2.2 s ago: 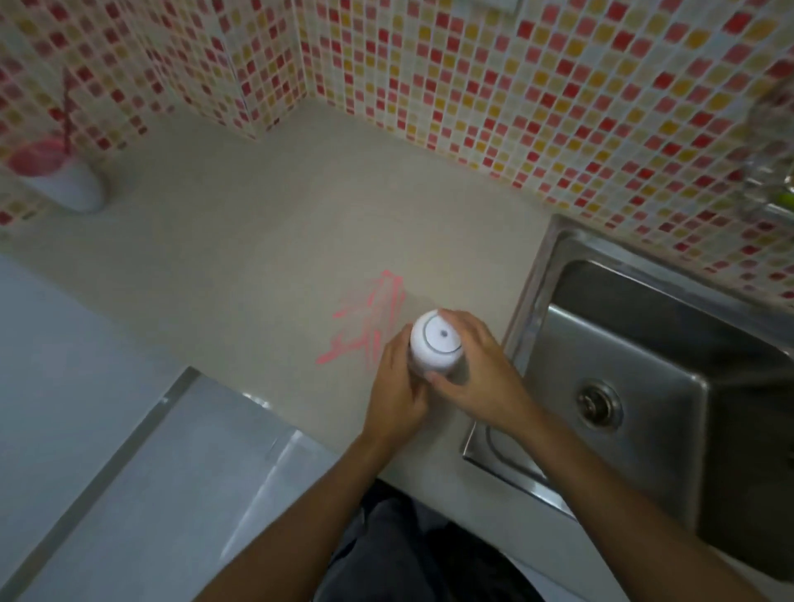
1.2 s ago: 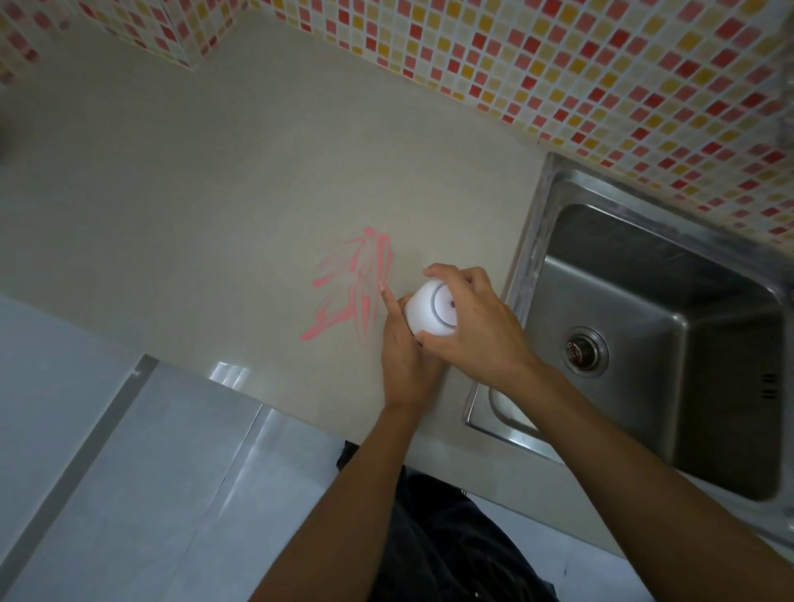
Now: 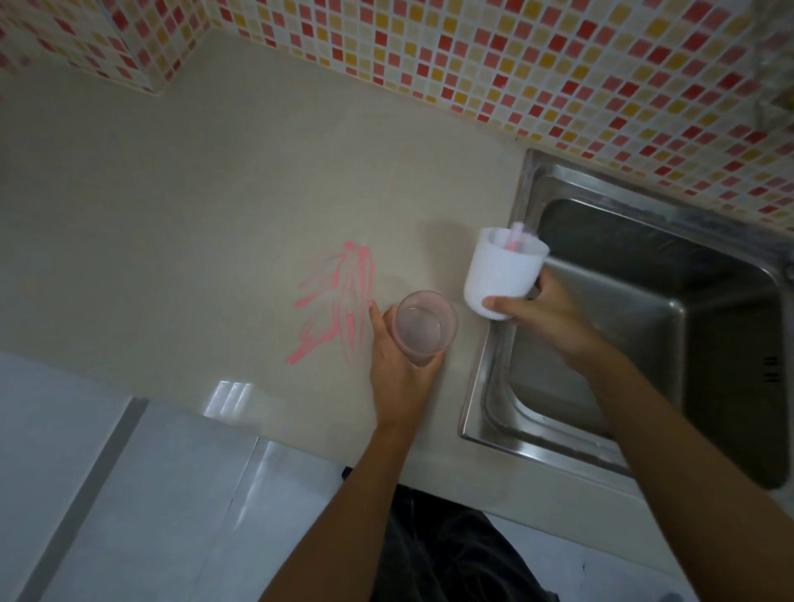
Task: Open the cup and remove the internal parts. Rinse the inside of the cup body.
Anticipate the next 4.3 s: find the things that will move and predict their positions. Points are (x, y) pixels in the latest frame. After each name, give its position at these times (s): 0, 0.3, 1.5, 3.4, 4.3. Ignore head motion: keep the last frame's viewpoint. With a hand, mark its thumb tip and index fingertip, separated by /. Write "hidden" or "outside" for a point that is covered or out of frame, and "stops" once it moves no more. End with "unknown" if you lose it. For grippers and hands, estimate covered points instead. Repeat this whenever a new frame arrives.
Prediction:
white plastic cup lid: (504, 273) (475, 272) (468, 271) stops
clear plastic cup body: (423, 326) (422, 327) (620, 388) outside outside
thin white inner tube: (515, 237) (475, 270) (496, 272) stops
left hand: (448, 345)/(367, 302) (447, 347)/(390, 306) (593, 400)/(617, 374) outside outside
right hand: (485, 307)/(505, 262) (456, 313)/(480, 260) (697, 442)/(722, 418) outside outside

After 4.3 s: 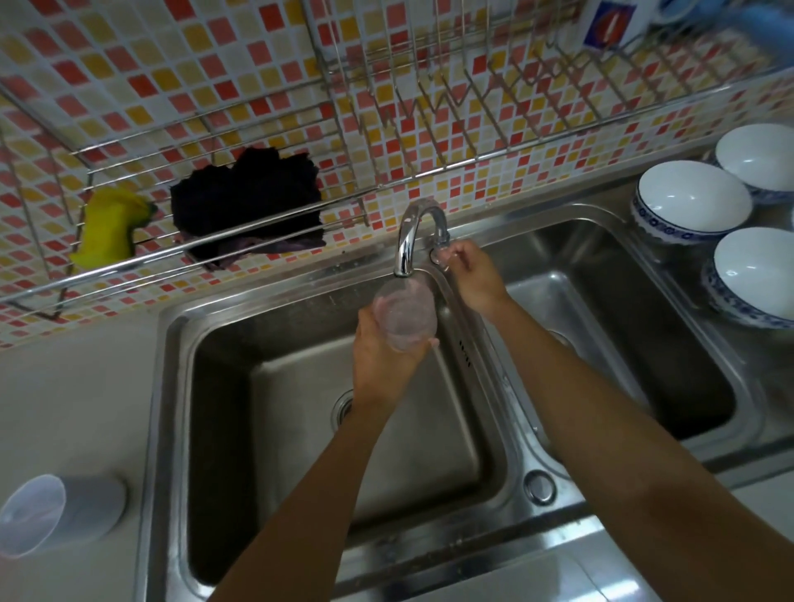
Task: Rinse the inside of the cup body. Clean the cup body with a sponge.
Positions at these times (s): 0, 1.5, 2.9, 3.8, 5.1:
clear plastic cup body: (404, 313) (396, 391) (158, 388) (96, 397) (194, 396)
yellow sponge: (109, 228) (109, 228) (115, 227) (184, 352) (270, 365)
left hand: (441, 341)/(391, 306) (395, 424)/(373, 372) (171, 417)/(134, 376) (112, 440)/(54, 363) (204, 442)/(180, 352)
right hand: (443, 251)/(444, 258) (472, 371)/(473, 340) (32, 233)/(18, 192) (86, 425)/(37, 386) (268, 426)/(224, 411)

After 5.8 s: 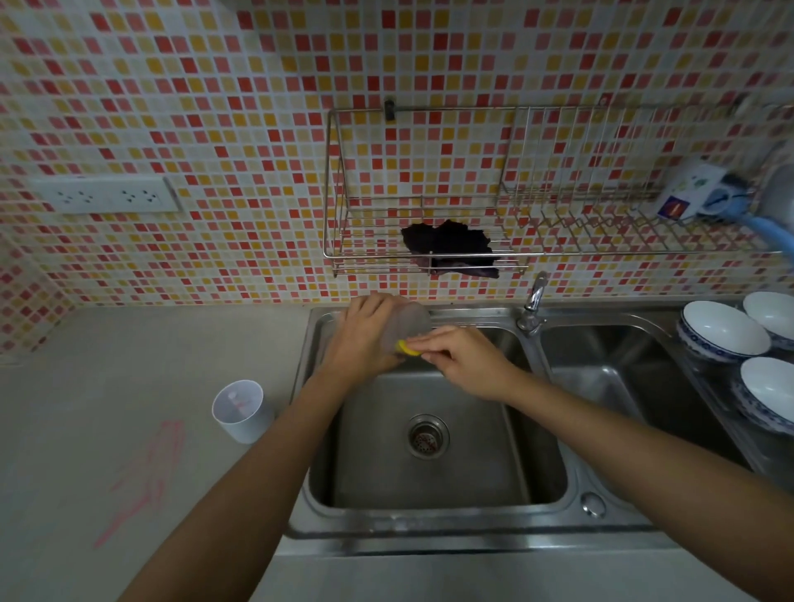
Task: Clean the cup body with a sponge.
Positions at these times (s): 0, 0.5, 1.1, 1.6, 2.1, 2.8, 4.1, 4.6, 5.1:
clear plastic cup body: (404, 328) (403, 335) (403, 339) (399, 332) (399, 333) (409, 331) (406, 332) (407, 332) (405, 303)
yellow sponge: (408, 348) (405, 355) (413, 351) (420, 335) (411, 366) (421, 335) (407, 350) (420, 338) (416, 325)
left hand: (414, 355)/(402, 300) (406, 362)/(403, 308) (402, 365)/(407, 310) (403, 363)/(402, 302) (412, 363)/(398, 309) (411, 368)/(415, 306) (409, 365)/(416, 304) (412, 369)/(420, 305) (416, 339)/(405, 276)
right hand: (426, 355)/(404, 340) (419, 357)/(403, 347) (430, 357)/(410, 348) (440, 358)/(418, 342) (414, 362)/(396, 349) (445, 353)/(419, 346) (428, 357)/(404, 348) (452, 361)/(420, 344) (429, 325)/(411, 313)

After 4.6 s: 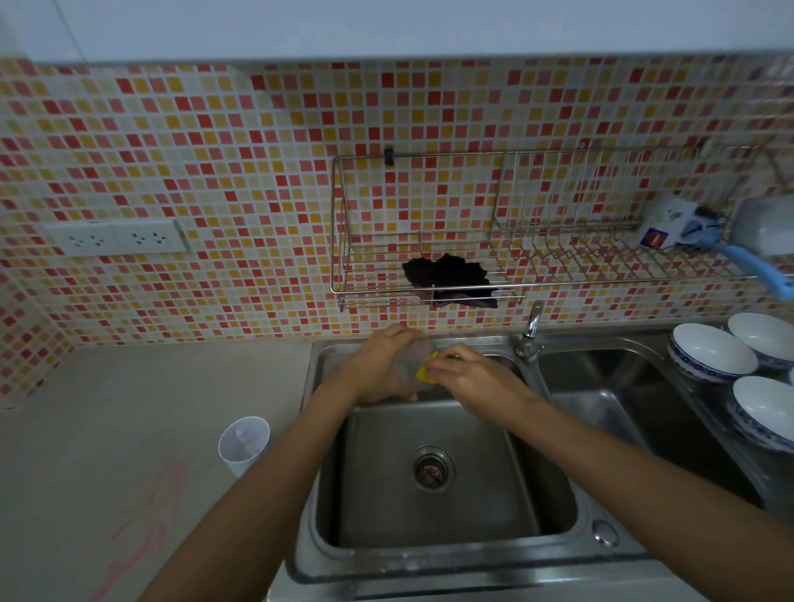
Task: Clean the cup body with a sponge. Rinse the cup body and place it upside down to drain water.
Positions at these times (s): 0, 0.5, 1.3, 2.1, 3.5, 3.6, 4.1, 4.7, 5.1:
clear plastic cup body: (414, 362) (411, 335) (411, 358) (386, 355) (389, 366) (387, 365) (391, 366) (473, 374) (507, 370)
yellow sponge: (427, 367) (423, 355) (423, 356) (390, 375) (426, 324) (420, 280) (387, 284) stops
left hand: (421, 399)/(425, 335) (423, 369)/(410, 309) (418, 391)/(422, 331) (391, 387)/(392, 332) (396, 391)/(385, 339) (396, 392)/(383, 340) (402, 390)/(387, 339) (485, 400)/(470, 358) (520, 394)/(503, 354)
right hand: (459, 390)/(426, 374) (435, 355)/(417, 343) (451, 373)/(422, 365) (399, 378)/(381, 373) (426, 315)/(412, 306) (423, 271)/(412, 259) (388, 273)/(398, 279) (545, 377)/(542, 359) (529, 375)/(521, 349)

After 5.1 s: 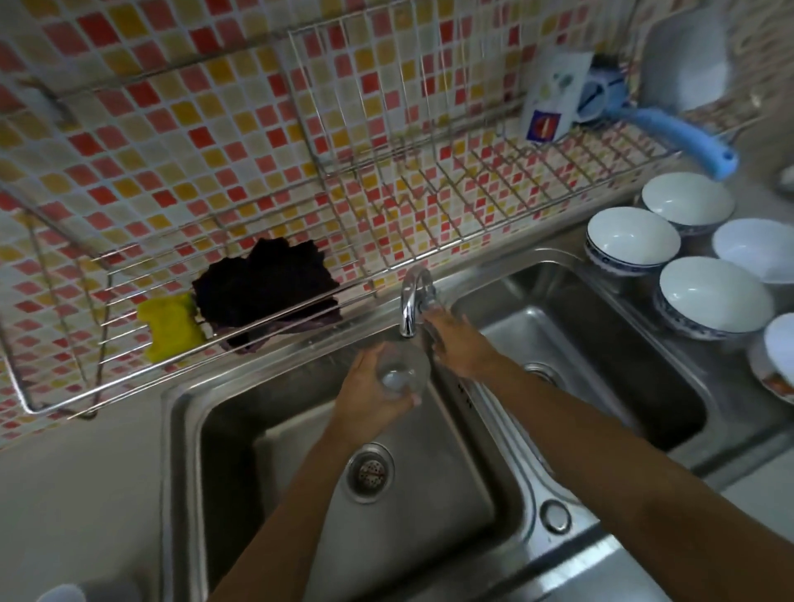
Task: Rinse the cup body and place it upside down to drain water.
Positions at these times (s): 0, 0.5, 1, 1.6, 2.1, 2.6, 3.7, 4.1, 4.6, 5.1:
clear plastic cup body: (402, 370) (418, 377) (430, 387) (422, 376) (428, 382) (424, 383) (377, 493) (377, 506) (350, 492) (311, 537)
left hand: (423, 400)/(393, 347) (441, 404)/(409, 359) (450, 416)/(424, 372) (444, 407)/(416, 361) (447, 410)/(422, 365) (445, 408)/(414, 366) (401, 525)/(369, 467) (382, 559)/(382, 493) (359, 525)/(379, 470) (324, 601)/(335, 514)
right hand: (438, 347)/(421, 315) (428, 339)/(414, 326) (431, 340)/(414, 327) (431, 341)/(415, 329) (428, 310)/(434, 315) (435, 307)/(438, 312) (439, 505)/(440, 463) (439, 508)/(438, 461) (441, 512)/(438, 461) (437, 526)/(429, 472)

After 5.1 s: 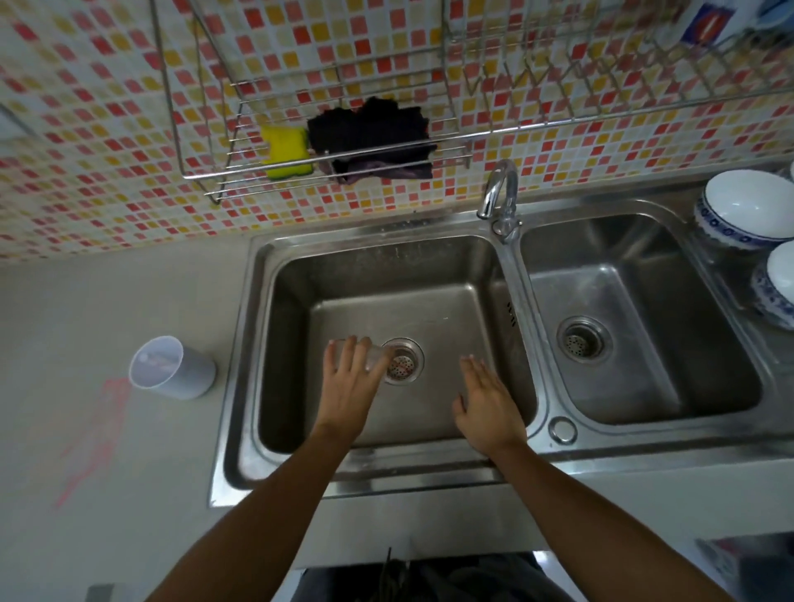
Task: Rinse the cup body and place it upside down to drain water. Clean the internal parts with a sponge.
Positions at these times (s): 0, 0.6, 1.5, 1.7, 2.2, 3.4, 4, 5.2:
white plastic cup lid: (171, 369) (171, 369) (187, 350) (186, 348) (180, 351) (172, 350) stops
clear plastic cup body: (360, 359) (196, 404) (151, 413) stops
yellow sponge: (287, 151) (287, 151) (287, 151) (287, 151) (287, 151) (239, 122) (350, 222) (365, 227)
thin white inner tube: hidden (166, 344) (157, 353) (162, 348) (141, 335) (239, 250) (318, 231) (333, 229)
left hand: (354, 410)/(382, 351) (228, 414)/(168, 391) (145, 338)/(158, 327) (155, 340)/(168, 334) (133, 319)/(145, 315) (213, 259)/(215, 248) (295, 229)/(297, 220) (325, 220)/(328, 229)
right hand: (460, 394)/(468, 354) (297, 392)/(322, 344) (151, 382)/(172, 323) (155, 380)/(173, 323) (152, 385)/(174, 314) (233, 125)/(231, 71) (351, 240)/(348, 211) (370, 250)/(358, 211)

